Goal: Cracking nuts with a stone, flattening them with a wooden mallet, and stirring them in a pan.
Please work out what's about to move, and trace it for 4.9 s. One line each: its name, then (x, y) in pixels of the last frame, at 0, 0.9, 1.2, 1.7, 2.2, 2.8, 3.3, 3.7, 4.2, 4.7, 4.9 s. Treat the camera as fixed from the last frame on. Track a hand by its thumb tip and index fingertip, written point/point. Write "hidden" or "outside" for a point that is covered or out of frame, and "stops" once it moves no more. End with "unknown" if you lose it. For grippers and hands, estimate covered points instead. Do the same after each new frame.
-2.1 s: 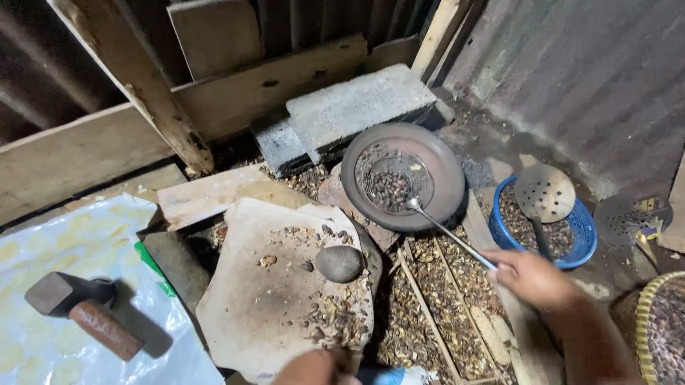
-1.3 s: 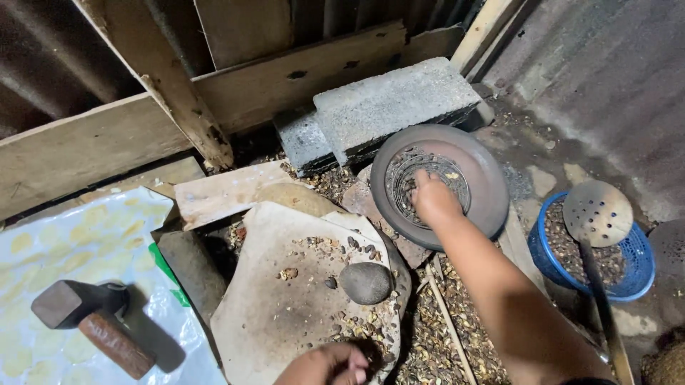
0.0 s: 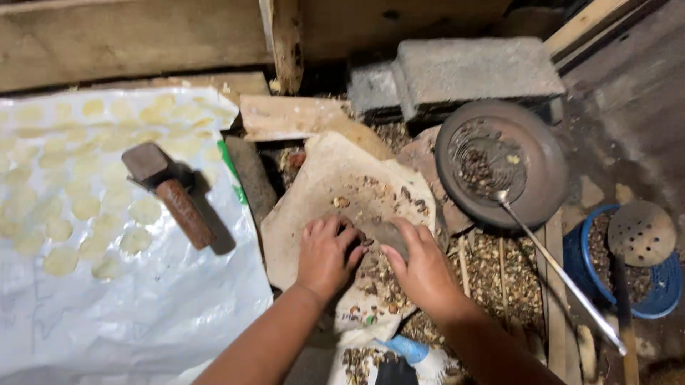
round grey stone: (390, 236) (364, 239) (380, 229) (357, 225) (363, 219) (363, 221) (356, 229) (353, 227) (360, 223) (344, 206) (373, 207)
handful of roasted nuts: (362, 240) (345, 234) (339, 232) (334, 231) (329, 230) (338, 235) (346, 238) stops
left hand: (362, 247)/(358, 234) (339, 243)/(339, 230) (338, 237)/(337, 230) (341, 241)/(332, 217) (331, 233)/(324, 229) (325, 243)/(325, 227) (322, 234)/(317, 229) (323, 233)/(319, 228) (315, 255)/(313, 247) (305, 256)/(313, 243) (306, 237)/(317, 222)
right hand: (387, 251)/(394, 221) (360, 259)/(356, 230) (366, 234)/(376, 211) (357, 240)/(358, 213) (360, 222)/(357, 199) (359, 227)/(365, 201) (353, 242)/(359, 217) (351, 232)/(360, 210) (362, 241)/(367, 213) (341, 217)/(344, 189) (369, 212)/(378, 186)

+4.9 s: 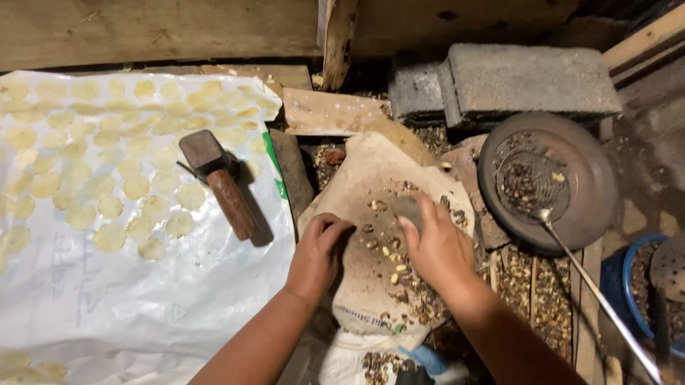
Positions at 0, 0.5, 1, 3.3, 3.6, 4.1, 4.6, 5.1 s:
round grey stone: (408, 214) (407, 220) (395, 214) (416, 225) (419, 202) (418, 209) stops
left hand: (340, 239)/(352, 225) (348, 231)/(346, 205) (387, 253)/(357, 204) (345, 253)/(344, 242) (374, 242)/(369, 214) (366, 274)/(375, 258) (380, 247)/(385, 235) (341, 252)/(360, 260)
right hand: (405, 220)/(416, 194) (407, 228)/(413, 204) (398, 225)/(400, 200) (426, 249)/(415, 205) (427, 230)/(419, 175) (402, 287)/(399, 277) (408, 271)/(405, 261) (393, 269)/(388, 262)

